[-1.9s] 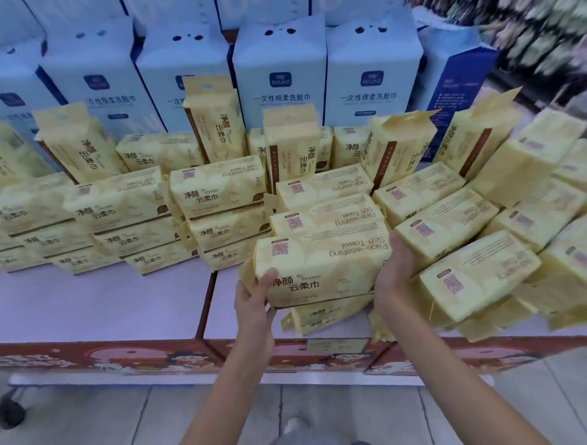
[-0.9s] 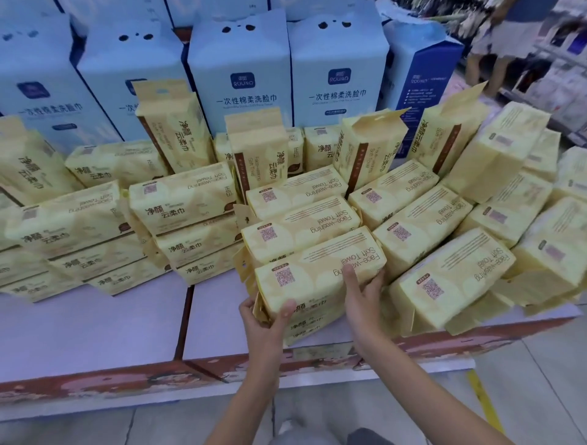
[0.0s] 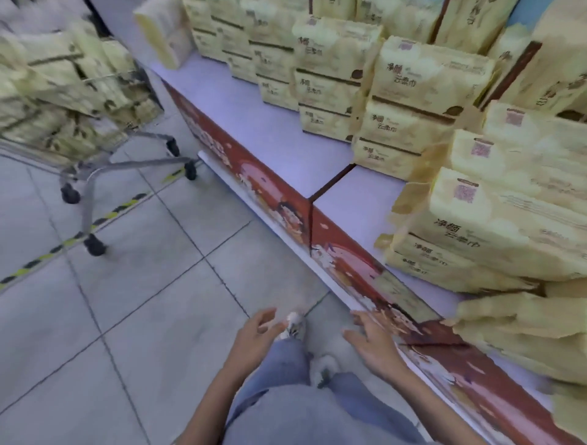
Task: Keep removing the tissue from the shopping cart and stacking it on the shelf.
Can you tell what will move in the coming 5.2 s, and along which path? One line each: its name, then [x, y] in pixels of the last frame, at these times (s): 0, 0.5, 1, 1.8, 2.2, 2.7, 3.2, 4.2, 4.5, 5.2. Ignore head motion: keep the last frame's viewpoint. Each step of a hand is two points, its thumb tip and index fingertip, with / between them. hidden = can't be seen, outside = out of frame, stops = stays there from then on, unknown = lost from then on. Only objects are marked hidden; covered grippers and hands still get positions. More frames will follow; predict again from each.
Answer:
yellow tissue pack: hidden hidden hidden outside outside outside outside outside outside [35, 21]
left hand: [285, 321]/[279, 309] [176, 331]/[173, 328] [113, 237]/[114, 240] [39, 156]/[43, 163] [5, 91]/[10, 96] outside outside outside outside outside
right hand: [341, 329]/[349, 312] [219, 282]/[225, 270] [168, 227]/[171, 224] [64, 125]/[73, 127] [51, 90]/[58, 91] outside outside outside outside [29, 16]/[50, 29]

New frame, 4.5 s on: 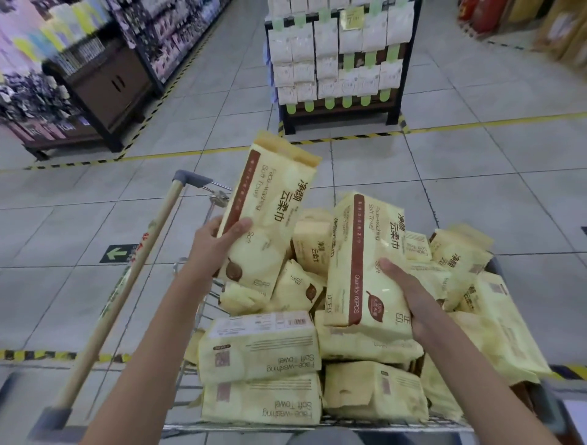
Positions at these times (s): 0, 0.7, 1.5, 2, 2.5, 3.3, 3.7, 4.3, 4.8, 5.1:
yellow tissue pack: [266, 216] [364, 327] outside hidden hidden hidden hidden hidden hidden hidden
yellow tissue pack: [369, 264] [485, 405] outside hidden hidden hidden hidden hidden hidden hidden
left hand: [253, 220]/[246, 221] [343, 327]/[359, 333] outside unknown
right hand: [377, 264]/[366, 262] [493, 414]/[483, 387] outside unknown

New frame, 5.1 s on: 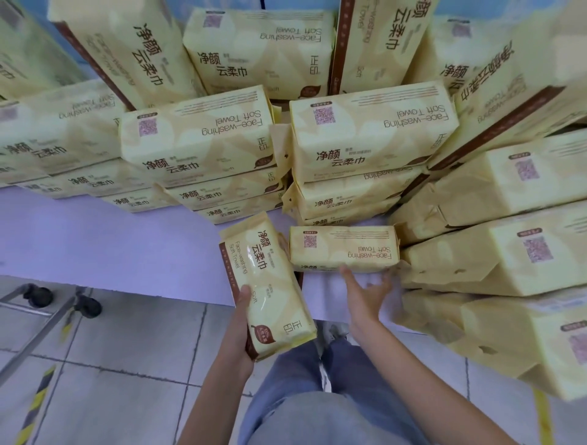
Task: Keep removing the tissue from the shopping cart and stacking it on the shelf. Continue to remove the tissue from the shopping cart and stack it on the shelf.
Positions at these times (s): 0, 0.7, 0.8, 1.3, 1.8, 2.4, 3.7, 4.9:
yellow tissue pack: [267, 286] [278, 288] [280, 288] [288, 266] [329, 243] [363, 227] [368, 235] hidden
yellow tissue pack: [344, 248] [356, 238] [356, 238] [357, 261] [357, 261] [357, 261] [357, 261] hidden
left hand: [250, 287]/[267, 283] [262, 289]/[282, 286] [266, 292]/[284, 286] [298, 285]/[292, 275] [281, 244]/[273, 230] [335, 241]/[307, 231] outside/[256, 438] outside
right hand: [340, 264]/[378, 271] [355, 228]/[361, 243] [351, 237]/[353, 257] [332, 265]/[307, 285] [370, 232]/[373, 222] [396, 213]/[402, 215] [323, 397]/[317, 368] outside

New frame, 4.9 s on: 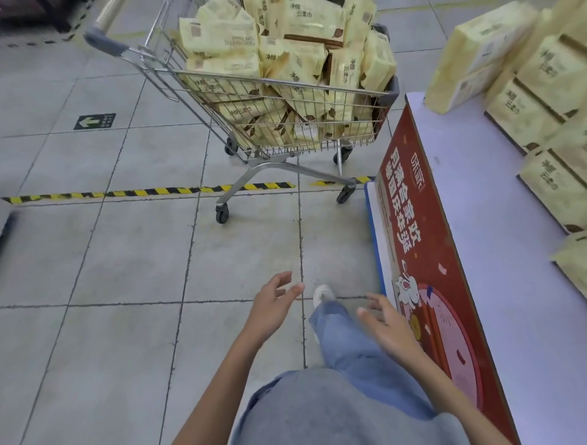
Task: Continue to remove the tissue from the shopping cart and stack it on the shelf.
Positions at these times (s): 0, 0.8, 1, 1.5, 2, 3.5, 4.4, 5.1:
yellow tissue pack: [218, 35] [218, 35] [218, 35] [218, 35] [220, 42] outside outside [276, 10]
yellow tissue pack: [314, 20] [314, 20] [314, 20] [314, 20] [308, 19] outside [310, 3] [306, 105]
left hand: [301, 280]/[292, 269] [255, 141]/[252, 141] [249, 98]/[248, 98] outside [246, 43]/[238, 39] outside outside outside/[310, 13]
right hand: [357, 308]/[361, 294] [304, 123]/[307, 121] [297, 100]/[301, 98] [293, 3]/outside [293, 32]/[293, 6] outside outside [300, 57]/[348, 94]

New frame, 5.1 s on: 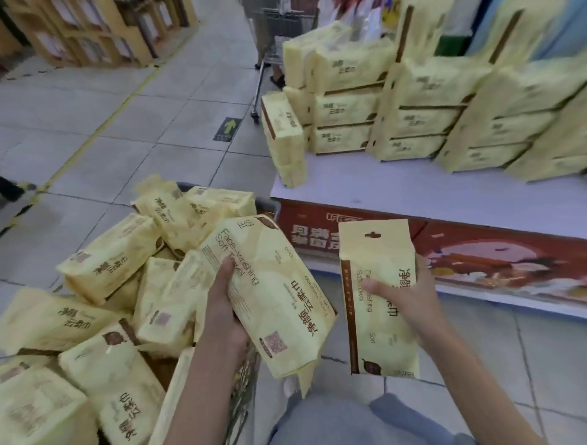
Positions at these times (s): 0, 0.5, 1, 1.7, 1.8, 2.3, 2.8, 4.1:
yellow tissue pack: [271, 294] [483, 360] [563, 370] outside outside outside outside outside
yellow tissue pack: [379, 298] outside outside outside outside outside outside outside
left hand: [235, 260]/[255, 251] [467, 306]/[478, 303] [551, 317]/[561, 319] outside outside outside outside outside
right hand: [362, 286]/[392, 249] [574, 434]/outside outside outside outside outside outside outside

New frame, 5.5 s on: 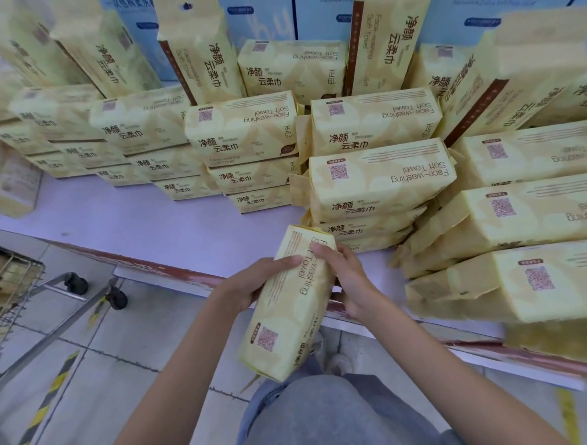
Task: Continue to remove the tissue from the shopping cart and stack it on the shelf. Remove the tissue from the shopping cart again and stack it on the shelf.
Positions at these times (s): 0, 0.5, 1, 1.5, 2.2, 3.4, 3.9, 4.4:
yellow tissue pack: [289, 303] [352, 271] [363, 266] [366, 266] [366, 266] hidden hidden hidden
left hand: [301, 261]/[307, 273] [303, 265]/[302, 271] [327, 274]/[324, 262] [317, 273]/[303, 262] [271, 419]/[262, 410] outside outside outside
right hand: [310, 246]/[320, 244] [386, 261]/[376, 264] [396, 263]/[393, 276] [376, 276]/[374, 285] [322, 380]/[319, 363] [84, 411]/[88, 396] outside outside

